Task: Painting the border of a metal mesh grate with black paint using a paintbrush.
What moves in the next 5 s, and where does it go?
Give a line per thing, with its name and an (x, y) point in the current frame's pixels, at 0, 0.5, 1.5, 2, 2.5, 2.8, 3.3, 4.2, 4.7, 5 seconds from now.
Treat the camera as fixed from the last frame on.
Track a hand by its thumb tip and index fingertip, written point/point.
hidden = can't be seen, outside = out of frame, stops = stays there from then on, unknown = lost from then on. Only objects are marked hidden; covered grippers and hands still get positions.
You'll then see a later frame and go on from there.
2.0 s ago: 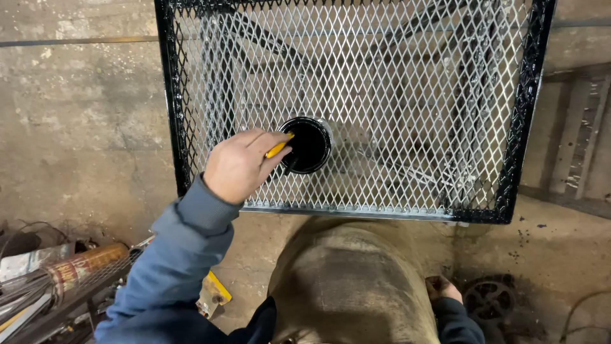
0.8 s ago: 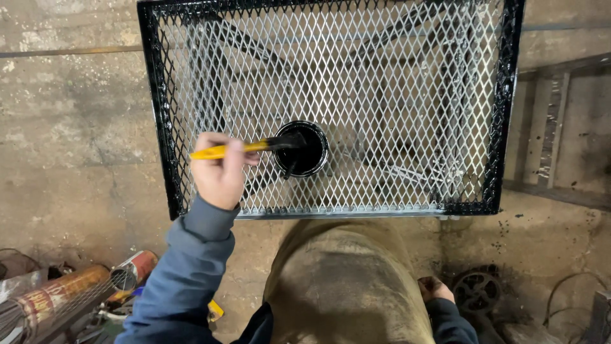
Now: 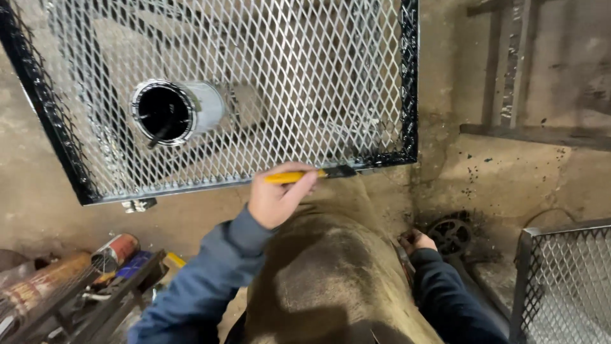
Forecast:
yellow-handled paintbrush: (310, 175) (337, 167) (314, 168) (334, 164) (314, 179) (345, 173) (362, 151) (335, 152) (328, 156) (335, 169)
left hand: (310, 175)/(314, 169) (343, 165)/(337, 162) (323, 160)/(319, 164) (340, 161)/(336, 159) (324, 178)/(316, 176) (352, 168)/(348, 164) (371, 152)/(354, 157) (342, 151)/(333, 149) (334, 159)/(324, 160) (340, 170)/(326, 170)

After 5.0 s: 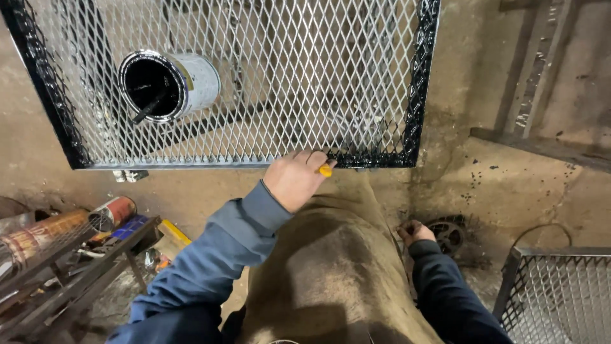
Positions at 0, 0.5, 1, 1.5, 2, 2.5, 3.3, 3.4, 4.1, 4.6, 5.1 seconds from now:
yellow-handled paintbrush: (327, 168) (329, 170) (358, 179) (357, 173) (368, 159) (363, 173) (311, 174) (302, 173) (222, 196) (118, 125) (169, 107)
left hand: (331, 170)/(317, 168) (336, 171)/(323, 168) (363, 185)/(362, 176) (361, 179)/(357, 170) (377, 162)/(368, 158) (364, 177)/(356, 169) (318, 174)/(317, 170) (309, 171)/(309, 165) (218, 213)/(218, 189) (117, 144)/(112, 121) (168, 116)/(170, 97)
right hand: (397, 229)/(402, 229) (397, 229)/(403, 230) (396, 229)/(403, 230) (393, 230)/(398, 231) (391, 230)/(396, 230) (390, 232)/(395, 232) (394, 228)/(401, 228) (393, 228)/(399, 229) (391, 227)/(398, 225) (373, 230)/(378, 230) (363, 236)/(369, 236)

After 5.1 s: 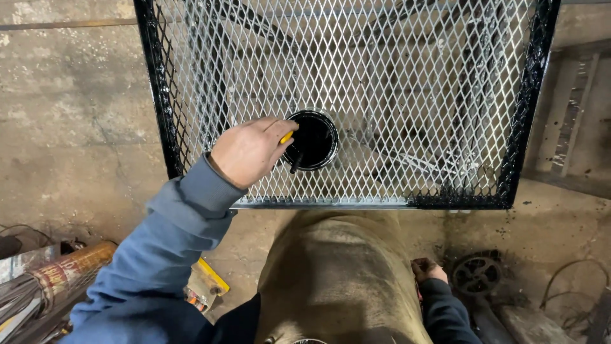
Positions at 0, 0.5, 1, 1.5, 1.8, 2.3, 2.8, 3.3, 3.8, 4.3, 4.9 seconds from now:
yellow-handled paintbrush: (290, 135) (292, 135) (221, 145) (314, 204) (360, 202) (376, 202) (340, 199) (347, 195) (362, 190) (372, 210) (370, 212)
left hand: (289, 142)/(291, 126) (292, 143)/(293, 127) (173, 142)/(195, 144) (304, 205)/(310, 200) (365, 202)/(360, 197) (382, 202)/(376, 196) (345, 199)/(336, 195) (353, 195)/(346, 191) (366, 191)/(360, 186) (378, 206)/(371, 204) (375, 208)/(365, 205)
right hand: (411, 263)/(415, 262) (412, 265)/(416, 264) (422, 250)/(428, 248) (444, 246)/(449, 243) (451, 247)/(455, 244) (451, 247)/(455, 245) (449, 245)/(454, 241) (446, 243)/(450, 242) (445, 246)/(451, 245) (444, 244)/(449, 240) (450, 241)/(454, 240)

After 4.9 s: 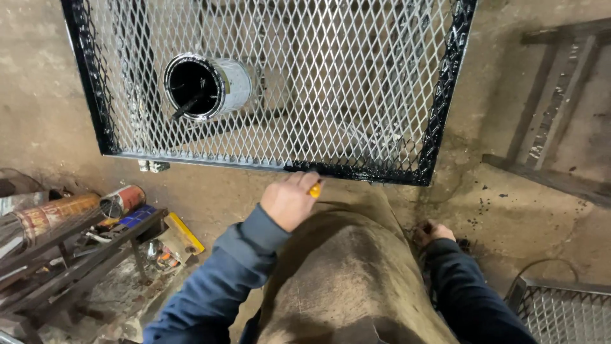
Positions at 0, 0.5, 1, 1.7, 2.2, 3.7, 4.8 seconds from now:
yellow-handled paintbrush: (316, 186) (306, 159) (281, 180) (294, 182) (292, 175) (288, 155) (341, 194)
left hand: (320, 183)/(313, 179) (312, 161)/(302, 157) (285, 180)/(281, 172) (298, 179)/(293, 171) (299, 172)/(297, 164) (290, 148)/(284, 150) (348, 199)/(346, 188)

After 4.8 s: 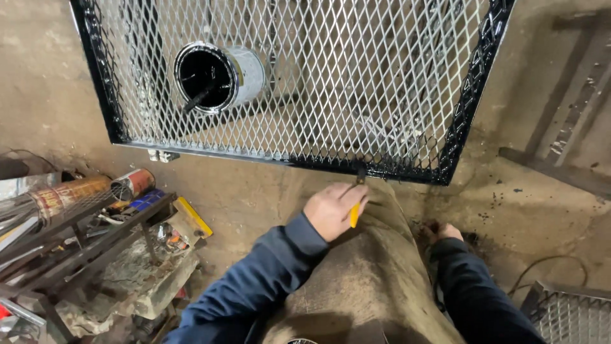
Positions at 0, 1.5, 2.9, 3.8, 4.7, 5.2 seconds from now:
yellow-handled paintbrush: (358, 197) (177, 124) (241, 106) (217, 184) (262, 168) (271, 165)
left hand: (365, 202)/(364, 191) (180, 132)/(167, 114) (242, 113)/(238, 100) (210, 183)/(217, 180) (266, 167)/(263, 163) (276, 169)/(272, 164)
right hand: (421, 228)/(427, 227) (385, 230)/(392, 231) (370, 248)/(373, 250) (419, 220)/(427, 218) (417, 219)/(424, 215) (420, 213)/(429, 214)

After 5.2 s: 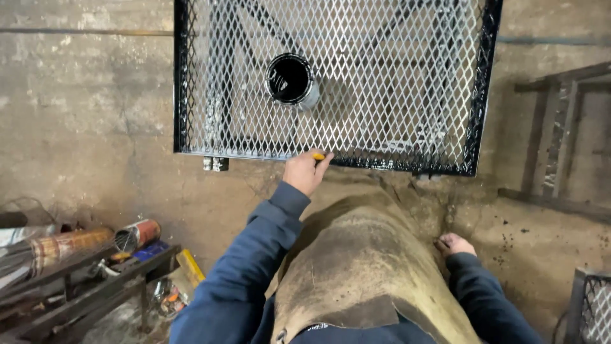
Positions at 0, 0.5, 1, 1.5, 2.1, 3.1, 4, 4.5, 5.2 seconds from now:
yellow-handled paintbrush: (324, 158) (323, 162) (299, 151) (316, 145) (335, 151) (289, 152) (326, 182) (319, 159) (324, 149)
left hand: (329, 158)/(323, 159) (331, 156)/(325, 158) (304, 148)/(296, 154) (324, 147)/(314, 148) (344, 155)/(333, 158) (297, 148)/(288, 153) (328, 180)/(327, 173) (326, 156)/(322, 155) (329, 143)/(321, 152)
right hand: (434, 242)/(442, 244) (431, 242)/(435, 239) (433, 237)/(440, 235) (433, 241)/(437, 239) (433, 246)/(438, 248) (434, 230)/(441, 226) (432, 235)/(438, 234) (428, 247)/(434, 244) (420, 257)/(427, 255)

